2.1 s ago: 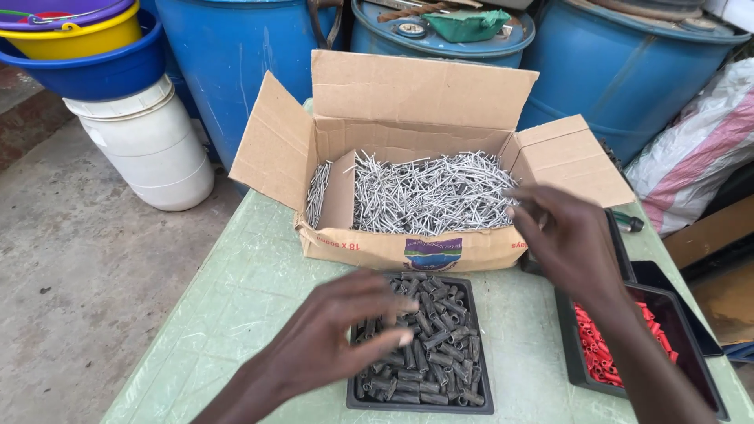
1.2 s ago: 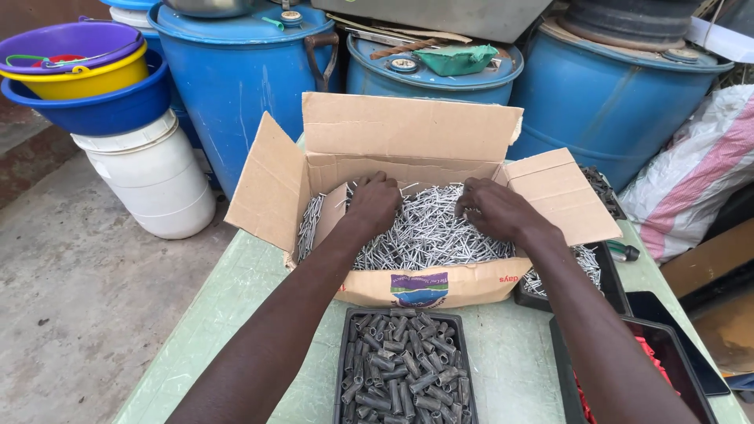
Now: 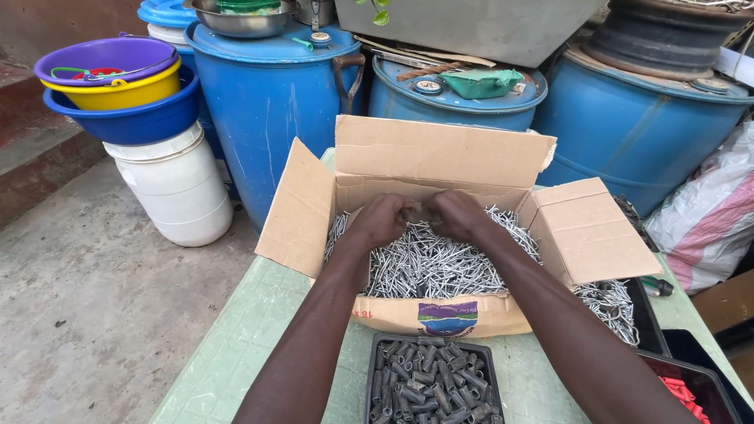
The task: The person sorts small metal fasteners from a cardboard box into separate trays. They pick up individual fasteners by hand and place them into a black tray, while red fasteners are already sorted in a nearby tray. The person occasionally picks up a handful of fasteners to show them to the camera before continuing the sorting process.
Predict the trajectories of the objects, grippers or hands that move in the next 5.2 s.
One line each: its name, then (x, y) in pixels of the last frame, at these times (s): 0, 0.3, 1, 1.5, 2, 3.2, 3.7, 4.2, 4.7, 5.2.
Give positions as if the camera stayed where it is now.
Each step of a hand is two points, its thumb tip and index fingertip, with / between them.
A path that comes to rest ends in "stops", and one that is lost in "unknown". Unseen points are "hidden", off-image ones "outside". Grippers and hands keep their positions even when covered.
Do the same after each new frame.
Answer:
left hand: (403, 222)/(423, 216) (408, 225)/(408, 221) (394, 217)/(402, 218) (392, 214)/(400, 219) (403, 231)/(410, 228) (409, 204)/(416, 201) (430, 253)/(425, 246) (424, 248)/(422, 238) (431, 228)/(420, 228) (425, 200)/(428, 204)
right hand: (436, 227)/(434, 223) (461, 192)/(453, 185) (426, 219)/(416, 221) (426, 236)/(413, 224) (430, 238)/(421, 229) (423, 232)/(419, 231) (488, 165)/(473, 184) (469, 185)/(469, 195) (486, 237)/(479, 233) (495, 233)/(487, 232)

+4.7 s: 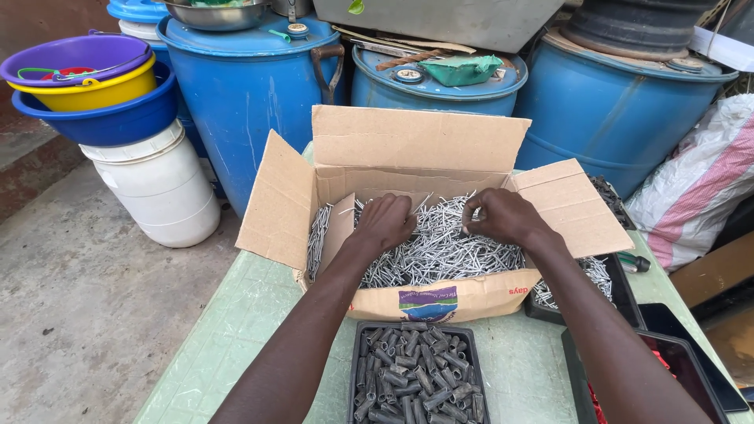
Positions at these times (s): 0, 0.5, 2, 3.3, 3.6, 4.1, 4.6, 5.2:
handful of black tube sleeves: hidden hidden hidden (415, 208) (450, 201) (563, 184) (586, 189) hidden
left hand: (412, 219)/(402, 220) (404, 192)/(407, 195) (401, 206)/(404, 208) (415, 152)/(429, 140) (419, 163)/(423, 176) (373, 200)/(369, 201) (380, 206)/(375, 203) (411, 180)/(410, 174)
right hand: (466, 226)/(459, 223) (474, 221)/(466, 221) (456, 240)/(449, 240) (423, 175)/(406, 191) (454, 169)/(452, 183) (563, 137)/(556, 169) (587, 139)/(581, 171) (496, 182)/(489, 184)

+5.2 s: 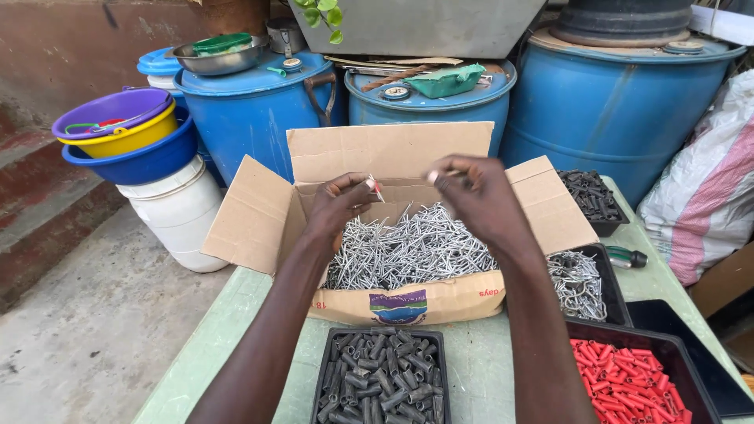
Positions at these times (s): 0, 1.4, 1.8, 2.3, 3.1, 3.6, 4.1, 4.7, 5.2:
small red sleeve: (377, 188) (405, 197) (406, 203) (407, 203) (506, 264) (589, 315) hidden hidden hidden
thin silver metal pin: (379, 194) (408, 190) (426, 188) hidden hidden hidden hidden hidden hidden
left hand: (372, 186)/(374, 180) (407, 200)/(408, 190) (404, 207)/(408, 199) (407, 209)/(411, 200) (395, 211)/(399, 199) (405, 246)/(412, 240) (383, 234)/(396, 227) (387, 245)/(389, 241) (384, 242)/(385, 237)
right hand: (430, 178)/(424, 180) (413, 192)/(411, 192) (438, 181)/(434, 178) (424, 191)/(423, 187) (404, 193)/(404, 191) (592, 308)/(592, 307) (598, 297)/(576, 285) (396, 240)/(392, 243) (403, 239)/(402, 228)

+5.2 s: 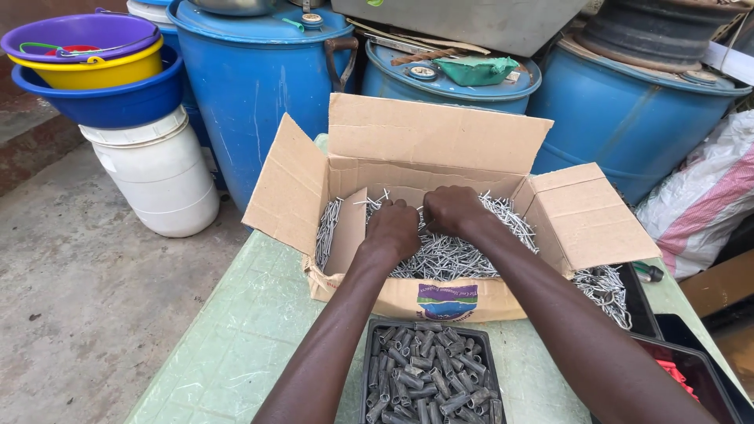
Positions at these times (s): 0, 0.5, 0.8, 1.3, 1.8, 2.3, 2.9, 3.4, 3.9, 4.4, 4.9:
handful of black tube sleeves: hidden hidden (504, 224) (553, 201) (603, 194) (603, 192) (622, 193) (595, 191) (595, 192) (596, 194) (635, 197)
left hand: (411, 232)/(411, 226) (405, 222)/(409, 219) (405, 208)/(414, 203) (416, 227)/(422, 215) (405, 203)/(411, 193) (398, 206)/(404, 193) (405, 212)/(404, 218) (400, 220)/(406, 220) (484, 192)/(486, 186) (424, 223)/(446, 207) (441, 207)/(418, 224)
right hand: (431, 230)/(429, 219) (445, 214)/(436, 210) (486, 208)/(479, 204) (557, 152)/(532, 163) (595, 146)/(569, 159) (576, 160)/(550, 171) (593, 151)/(566, 177) (563, 160)/(542, 179) (487, 206)/(480, 202) (585, 147)/(566, 148) (629, 140)/(600, 145)

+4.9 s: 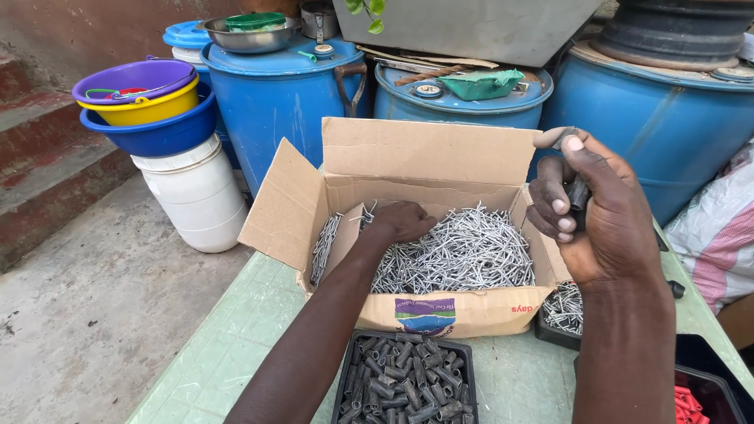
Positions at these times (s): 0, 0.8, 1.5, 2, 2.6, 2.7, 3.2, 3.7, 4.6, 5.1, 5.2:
handful of black tube sleeves: (577, 194) (584, 198) (587, 199) (580, 196) (582, 196) (580, 195) (516, 215) (462, 268) (400, 352) (353, 414) (356, 420)
left hand: (437, 216)/(415, 233) (419, 242)/(431, 231) (435, 240)/(448, 225) (426, 243)/(448, 228) (442, 232)/(450, 225) (441, 227)/(448, 218) (437, 186)/(440, 169) (465, 249)/(493, 238) (339, 361)/(367, 330) (294, 413)/(340, 354) (295, 415)/(343, 357)
right hand: (565, 139)/(540, 145) (572, 137)/(544, 146) (575, 133)/(543, 143) (566, 134)/(535, 143) (566, 133)/(535, 140) (566, 133)/(534, 140) (533, 166)/(497, 178) (488, 230)/(462, 240) (389, 354)/(385, 385) (366, 344)/(341, 390) (362, 354)/(340, 401)

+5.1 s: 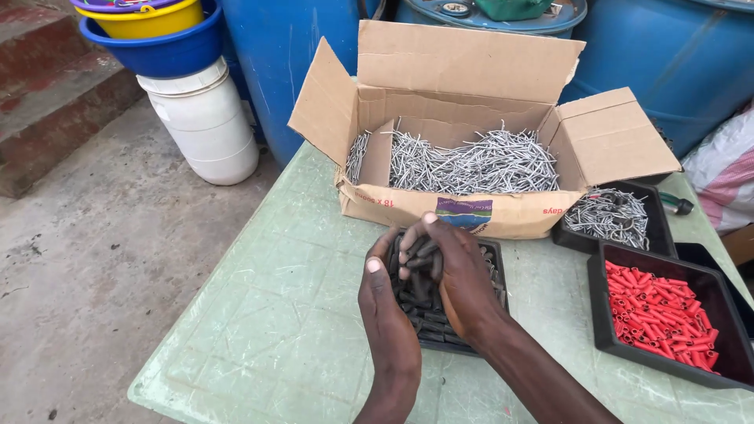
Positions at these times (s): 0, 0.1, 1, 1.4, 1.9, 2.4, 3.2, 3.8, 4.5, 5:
left hand: (370, 262)/(397, 228) (371, 263)/(401, 230) (362, 264)/(397, 239) (360, 269)/(393, 239) (367, 240)/(392, 216) (418, 128)/(421, 128) (411, 134)/(426, 138) (414, 134)/(427, 140) (413, 132)/(416, 141) (412, 133)/(414, 143)
right hand: (427, 213)/(403, 251) (423, 221)/(403, 259) (445, 283)/(432, 276) (420, 310)/(422, 301) (509, 202)/(496, 175) (421, 175)/(427, 157) (439, 170)/(437, 167) (430, 162)/(433, 162) (444, 175)/(440, 160) (452, 186)/(440, 170)

